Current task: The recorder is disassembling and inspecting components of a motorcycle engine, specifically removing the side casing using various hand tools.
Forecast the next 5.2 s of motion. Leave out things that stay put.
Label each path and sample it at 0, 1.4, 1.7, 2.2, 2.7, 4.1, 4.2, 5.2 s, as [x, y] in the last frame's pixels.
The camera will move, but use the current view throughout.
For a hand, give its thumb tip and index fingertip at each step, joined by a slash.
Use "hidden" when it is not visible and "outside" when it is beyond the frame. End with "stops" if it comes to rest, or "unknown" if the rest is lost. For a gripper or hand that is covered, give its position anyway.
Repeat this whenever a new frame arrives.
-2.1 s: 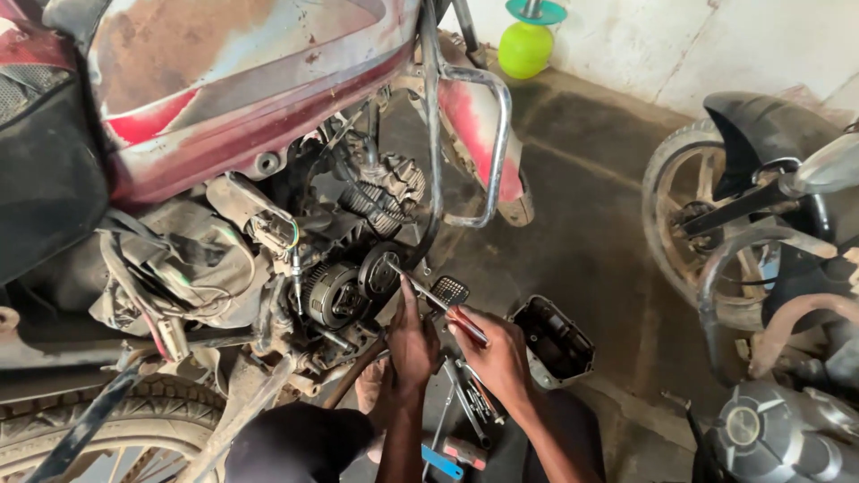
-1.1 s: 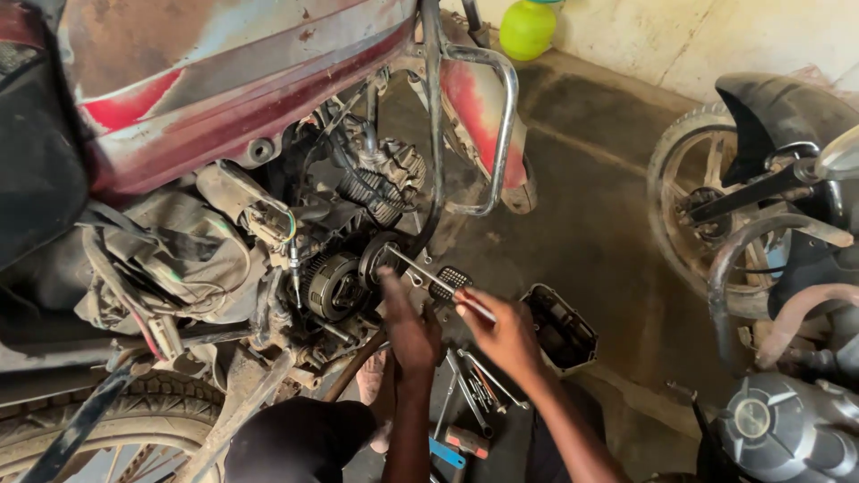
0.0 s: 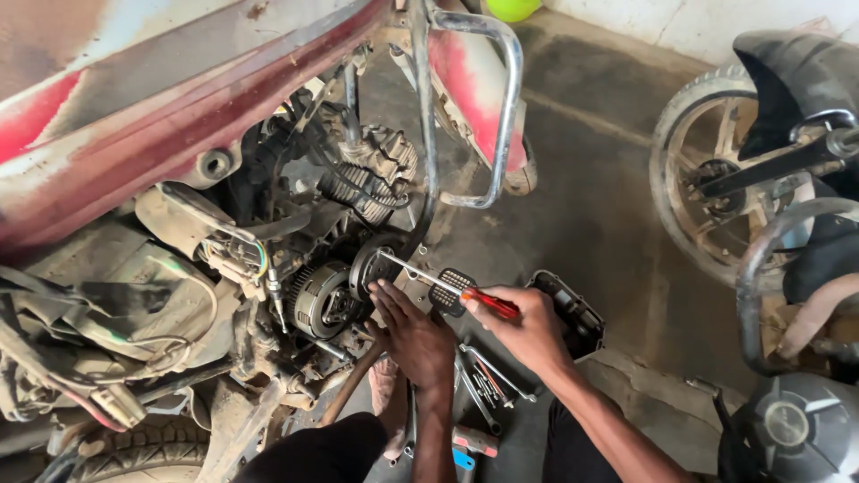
orange-red handled screwdriver: [454, 288] [514, 387] [492, 391] [484, 397] [487, 418] stops
metal engine side cover: [568, 315] [568, 315] [568, 315] [568, 315] [568, 315] [555, 315] [555, 312] [619, 318]
left hand: [429, 314]/[380, 284] [405, 312]/[402, 303] [410, 312]/[408, 301] [407, 315]/[405, 302] [407, 313]/[407, 303] [397, 328]/[396, 314] [399, 323]/[400, 310] [403, 307]/[400, 299]
right hand: [470, 308]/[468, 297] [495, 376]/[489, 375] [473, 399]/[483, 391] [480, 400]/[489, 392] [496, 319]/[498, 325] [548, 331]/[540, 326] [546, 330]/[540, 322] [604, 370]/[577, 367]

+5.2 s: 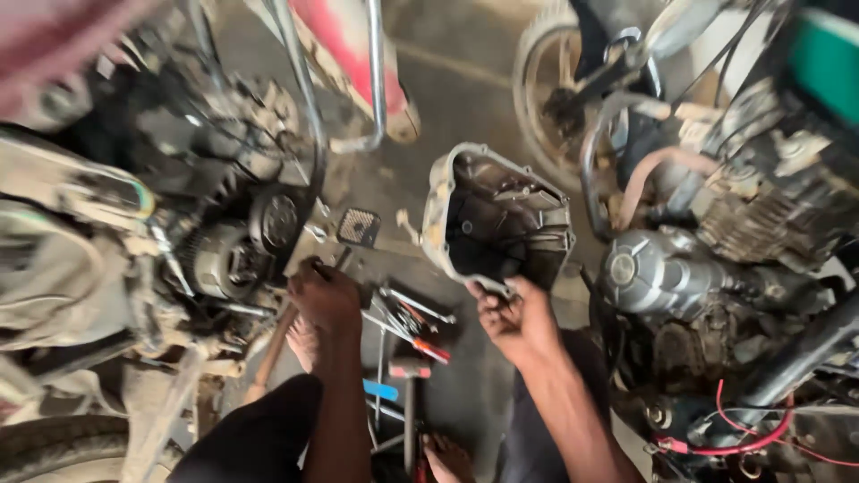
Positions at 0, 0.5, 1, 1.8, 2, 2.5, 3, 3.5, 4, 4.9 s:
metal engine side cover: [499, 220] [436, 257] [462, 194] [447, 210] [439, 221] [442, 229] [447, 230] [448, 234] [446, 224] [449, 213]
left hand: [321, 267]/[317, 260] [330, 280]/[317, 281] [221, 276]/[340, 188] [363, 256]/[334, 229] [362, 255]/[353, 239] [364, 297]/[359, 269] [376, 300]/[373, 263] [371, 301]/[355, 265] [367, 281]/[358, 244] [377, 273]/[362, 216]
right hand: [509, 279]/[488, 284] [499, 305]/[513, 313] [539, 232]/[543, 232] [521, 210]/[527, 237] [514, 211]/[535, 246] [513, 210]/[528, 244] [516, 211]/[516, 231] [519, 203]/[524, 239] [520, 201]/[525, 241] [516, 194]/[526, 238]

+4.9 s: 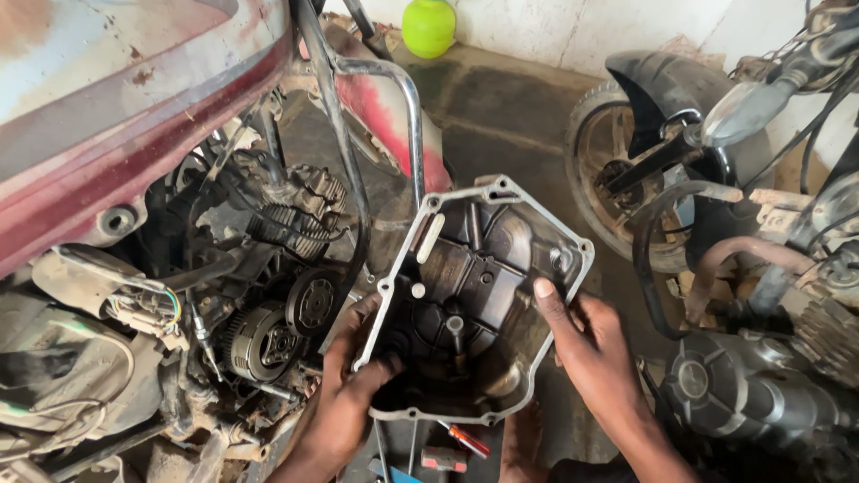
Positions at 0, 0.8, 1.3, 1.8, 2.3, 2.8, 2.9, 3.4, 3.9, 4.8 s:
metal engine side cover: [470, 305] [400, 349] [404, 348] [403, 348] [398, 341] [406, 339] [408, 338] [400, 349] [396, 349] [405, 342]
left hand: [389, 368]/[381, 299] [351, 356]/[336, 319] [338, 358]/[352, 320] [337, 357]/[346, 327] [333, 348]/[336, 318] [342, 344]/[336, 326] [340, 349]/[335, 328] [336, 353]/[337, 339] [334, 351]/[345, 321] [337, 343]/[348, 309]
right hand: [543, 289]/[555, 335] [448, 357]/[459, 386] [457, 353]/[472, 376] [478, 354]/[473, 353] outside outside outside outside outside/[400, 462] outside/[393, 453]

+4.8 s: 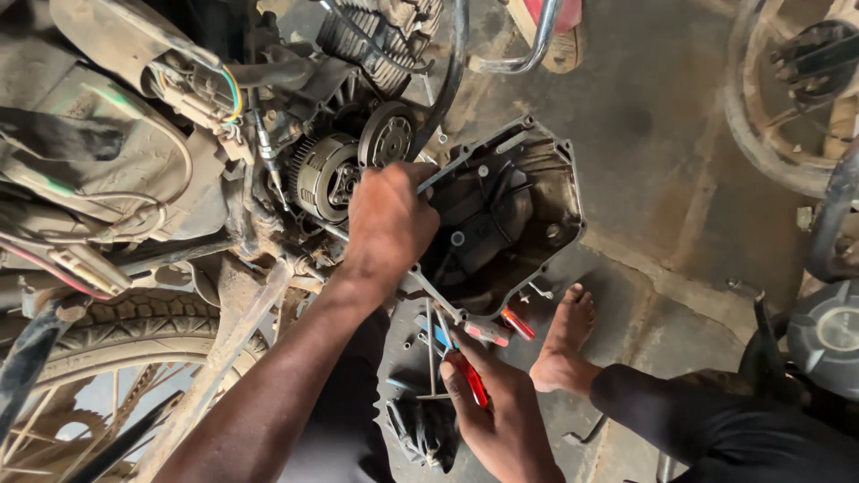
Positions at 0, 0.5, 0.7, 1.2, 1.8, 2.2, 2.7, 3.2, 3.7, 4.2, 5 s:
red-handled scraping tool: [467, 374] [476, 373] [479, 371] [482, 366] [473, 366] [474, 366] [472, 366] [468, 379] [464, 376] [477, 376] [469, 377]
right hand: [447, 372]/[454, 333] [453, 372]/[460, 335] [459, 373]/[464, 334] [462, 363]/[467, 326] [456, 370]/[457, 335] [453, 369]/[456, 333] [453, 362]/[450, 341] [456, 358]/[440, 350] [438, 370]/[448, 341] [451, 369]/[462, 334] [446, 364]/[440, 344]

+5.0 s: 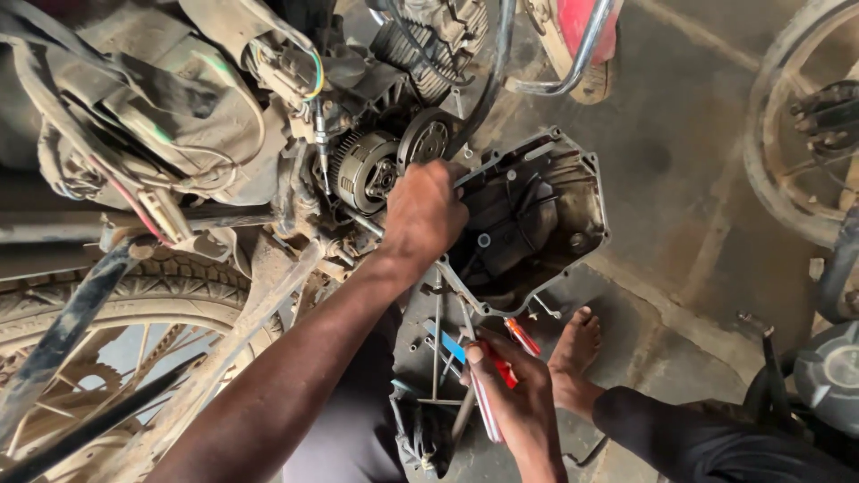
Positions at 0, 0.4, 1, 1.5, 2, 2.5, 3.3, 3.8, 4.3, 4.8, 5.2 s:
right hand: [473, 352]/[466, 335] [471, 355]/[467, 340] [468, 362]/[477, 332] [468, 359]/[470, 342] [467, 359]/[471, 336] [461, 355]/[465, 337] [464, 357]/[472, 329] [480, 358]/[482, 331] [474, 361]/[484, 330] [469, 358]/[471, 343] [479, 346]/[462, 333]

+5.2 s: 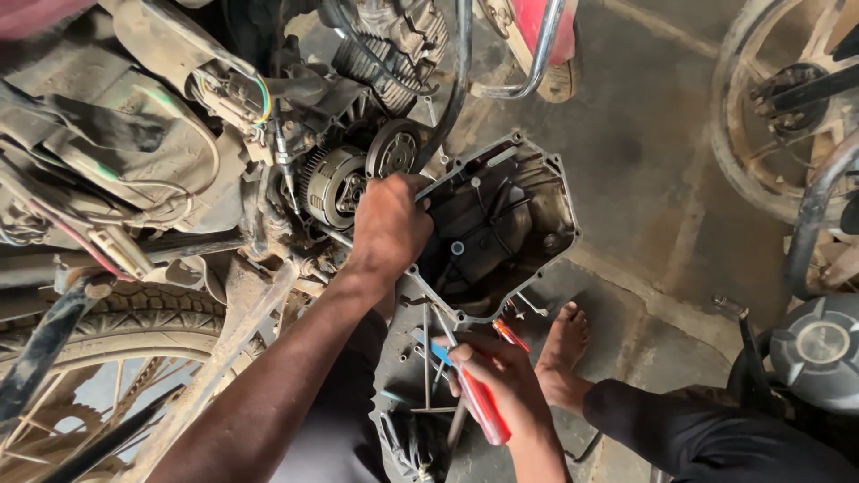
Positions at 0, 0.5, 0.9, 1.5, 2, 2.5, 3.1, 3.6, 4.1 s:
red-handled scraping tool: [472, 382] [475, 380] [477, 377] [485, 374] [492, 376] [485, 375] [485, 377] [475, 380] [450, 386]
right hand: [458, 350]/[442, 339] [458, 357]/[442, 351] [456, 363]/[452, 350] [461, 365]/[462, 334] [473, 366]/[467, 342] [466, 365]/[464, 336] [470, 363]/[465, 341] [462, 362]/[456, 344] [451, 363]/[440, 351]

